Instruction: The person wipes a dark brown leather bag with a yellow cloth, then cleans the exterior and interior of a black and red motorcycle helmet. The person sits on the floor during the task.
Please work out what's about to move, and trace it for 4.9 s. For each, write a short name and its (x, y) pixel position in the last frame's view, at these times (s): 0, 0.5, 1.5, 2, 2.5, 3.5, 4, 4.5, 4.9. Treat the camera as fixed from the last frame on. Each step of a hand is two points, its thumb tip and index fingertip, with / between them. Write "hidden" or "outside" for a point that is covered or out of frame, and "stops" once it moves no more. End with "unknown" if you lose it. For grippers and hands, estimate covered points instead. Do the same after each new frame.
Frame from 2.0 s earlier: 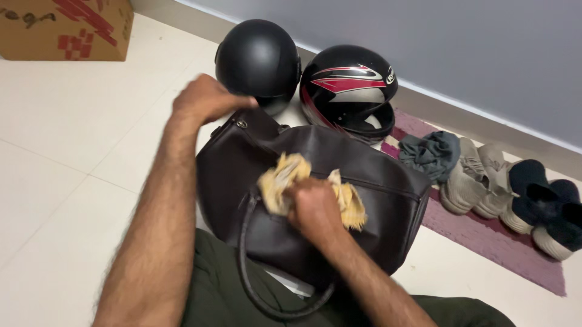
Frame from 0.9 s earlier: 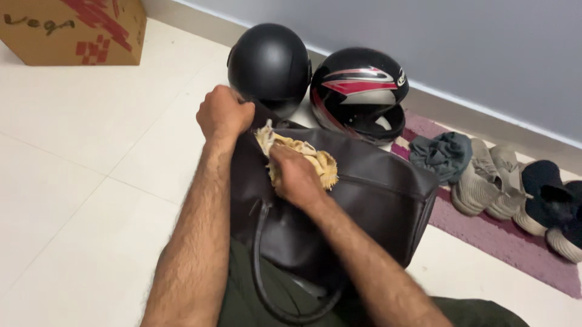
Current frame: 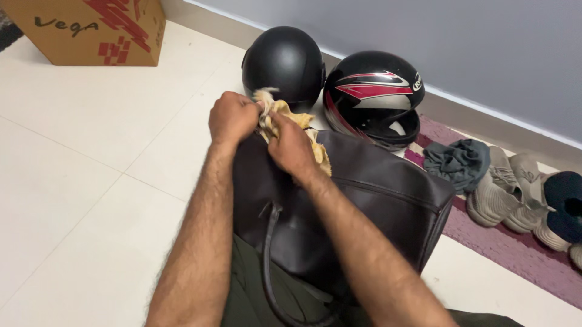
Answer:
dark brown leather bag: (338, 207) (337, 210) (334, 207) (335, 201) (327, 199) (328, 203) (322, 200) (321, 199) (317, 199)
yellow cloth: (293, 129) (297, 148) (276, 161) (335, 251) (284, 185) (323, 187) (376, 262) (372, 216) (401, 198)
left hand: (262, 103)/(255, 114) (264, 107)/(258, 115) (250, 118)/(243, 112) (244, 110)/(241, 116) (246, 108)/(246, 103) (257, 119)/(252, 92) (279, 116)/(267, 89) (376, 199)/(373, 174) (395, 199)/(426, 181)
right hand: (276, 134)/(273, 112) (292, 160)/(278, 145) (249, 180)/(240, 164) (329, 252)/(317, 252) (280, 179)/(274, 160) (334, 177)/(331, 160) (377, 229)/(365, 209) (425, 200)/(443, 188) (420, 226)/(420, 204)

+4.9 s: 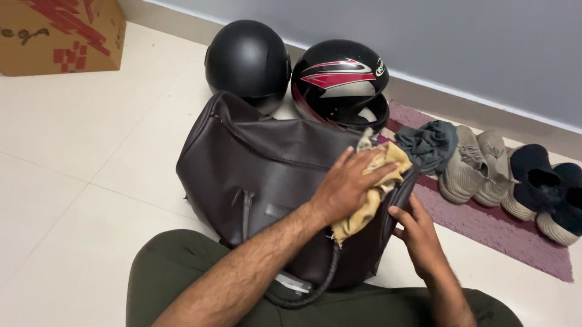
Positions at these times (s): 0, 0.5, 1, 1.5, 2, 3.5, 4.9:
yellow cloth: (373, 183) (293, 154) (370, 184) (273, 153) (297, 145) (359, 174) (330, 180)
left hand: (367, 185)/(395, 164) (277, 134)/(281, 119) (371, 202)/(389, 183) (263, 122)/(266, 115) (296, 149)/(301, 135) (374, 212)/(389, 196) (351, 221)/(359, 200)
right hand: (394, 209)/(394, 188) (394, 208)/(396, 188) (388, 209)/(391, 195) (389, 213)/(388, 198) (388, 208)/(385, 198) (388, 206)/(382, 197) (388, 209)/(383, 204)

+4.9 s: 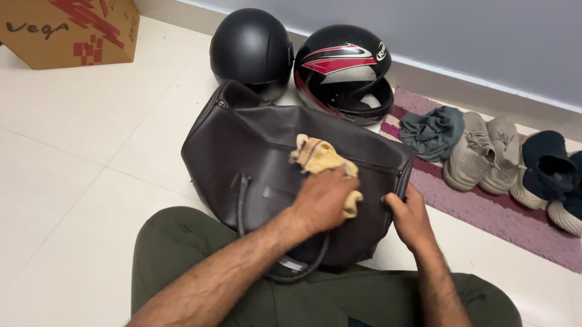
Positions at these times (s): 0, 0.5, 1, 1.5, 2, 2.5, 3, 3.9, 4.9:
yellow cloth: (327, 165) (271, 142) (335, 160) (331, 122) (335, 110) (326, 119) (262, 101) (279, 122) (334, 187)
left hand: (348, 207)/(356, 186) (259, 150)/(255, 146) (344, 178)/(345, 155) (323, 142)/(326, 120) (348, 132)/(354, 114) (311, 131)/(318, 123) (252, 104)/(245, 103) (269, 119)/(267, 111) (327, 208)/(332, 199)

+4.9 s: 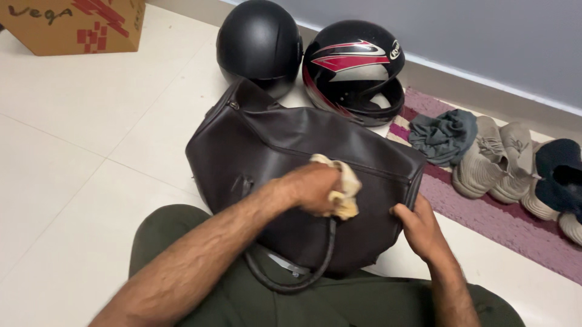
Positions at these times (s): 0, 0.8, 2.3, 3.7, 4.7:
yellow cloth: (340, 186) (358, 190) (366, 177) (388, 182) (346, 120)
left hand: (332, 207)/(337, 199) (387, 203)/(396, 185) (365, 204)/(391, 177) (380, 194)/(378, 189) (320, 105)/(318, 102)
right hand: (398, 206)/(391, 198) (397, 200)/(388, 192) (389, 206)/(384, 187) (439, 164)/(443, 158) (422, 164)/(428, 158)

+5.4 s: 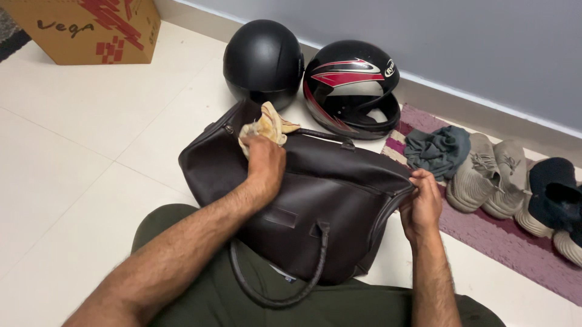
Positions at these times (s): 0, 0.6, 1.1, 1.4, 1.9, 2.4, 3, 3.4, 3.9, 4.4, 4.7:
dark brown leather bag: (296, 198) (298, 189) (295, 190) (294, 191) (305, 185) (299, 188) (303, 187) (302, 189) (298, 193) (299, 191) (291, 191)
yellow cloth: (266, 127) (359, 161) (350, 171) (306, 169) (355, 181) (278, 154) (333, 195) (267, 161) (225, 113) (254, 113) (307, 136)
left hand: (270, 156)/(263, 146) (351, 212)/(377, 193) (310, 197)/(317, 187) (269, 173)/(266, 164) (350, 234)/(368, 205) (265, 174)/(255, 161) (338, 244)/(344, 224) (255, 192)/(248, 187) (203, 122)/(191, 106) (269, 142)/(271, 131) (324, 156)/(328, 143)
right hand: (415, 178)/(416, 173) (421, 173)/(413, 170) (405, 175)/(406, 166) (362, 206)/(379, 207) (387, 209)/(386, 229) (378, 211)/(378, 223) (374, 212)/(374, 224) (369, 213)/(370, 226) (368, 214)/(370, 230) (368, 214)/(366, 224) (360, 213)/(358, 222)

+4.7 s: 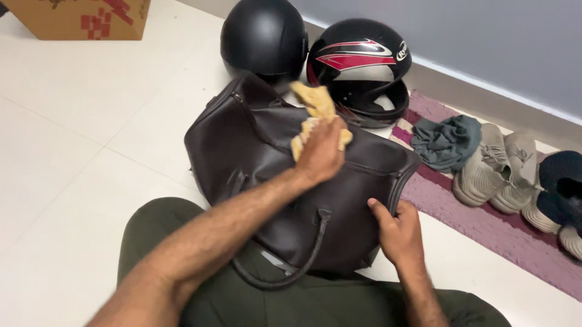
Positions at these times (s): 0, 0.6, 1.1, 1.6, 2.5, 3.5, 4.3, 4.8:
dark brown leather bag: (300, 177) (307, 179) (311, 177) (314, 179) (316, 183) (179, 139) (119, 149) (133, 141)
yellow cloth: (318, 120) (400, 153) (376, 214) (283, 157) (261, 123) (88, 121) (121, 170) (133, 162)
left hand: (335, 142)/(341, 127) (408, 184)/(407, 174) (360, 227)/(355, 204) (272, 153)/(273, 141) (250, 117)/(231, 93) (58, 127)/(45, 118) (143, 196)/(133, 183) (166, 189)/(154, 159)
right hand: (372, 202)/(369, 211) (389, 223)/(387, 221) (394, 225)/(387, 220) (393, 219)/(388, 219) (476, 181)/(461, 175) (377, 213)/(382, 192) (352, 216)/(354, 198) (351, 216)/(350, 197)

